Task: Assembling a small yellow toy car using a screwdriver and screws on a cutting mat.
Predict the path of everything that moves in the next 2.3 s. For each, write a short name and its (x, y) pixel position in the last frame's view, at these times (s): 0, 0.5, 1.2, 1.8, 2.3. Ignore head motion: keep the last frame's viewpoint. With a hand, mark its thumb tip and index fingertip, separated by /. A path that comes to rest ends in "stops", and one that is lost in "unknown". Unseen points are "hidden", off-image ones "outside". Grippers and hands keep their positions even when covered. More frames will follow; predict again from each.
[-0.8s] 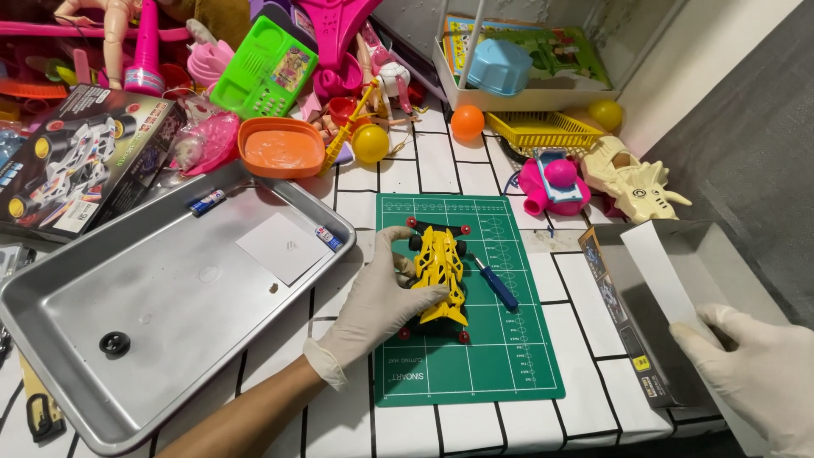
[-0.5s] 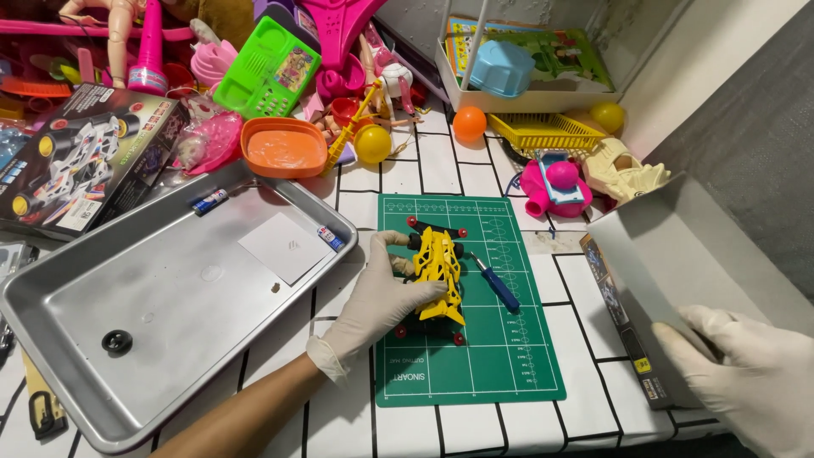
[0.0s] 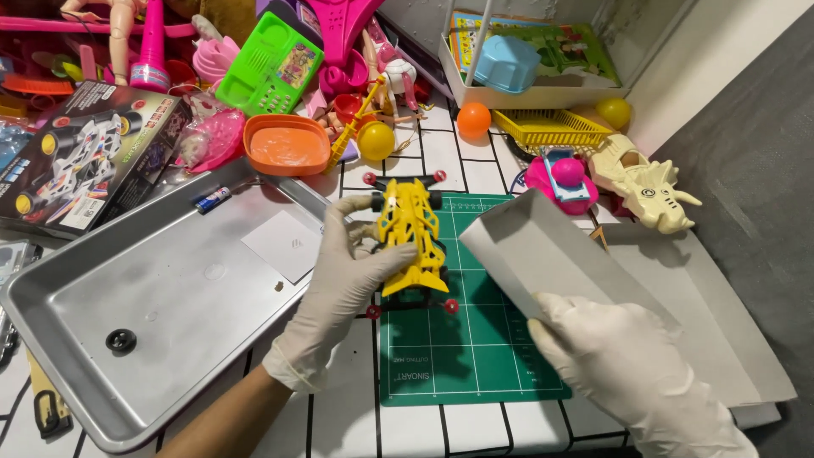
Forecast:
yellow toy car: (410, 239) (347, 209) (417, 252) (437, 248) (431, 283)
grey cardboard insert tray: (566, 271) (466, 300) (458, 324) stops
left hand: (414, 252)/(373, 200) (346, 220)/(302, 172) (420, 264)/(376, 224) (377, 229)/(352, 215) (369, 247)/(379, 224)
right hand: (535, 327)/(538, 298) (415, 352)/(429, 354) (446, 254)/(445, 221) (440, 258)/(452, 204) (442, 282)/(445, 242)

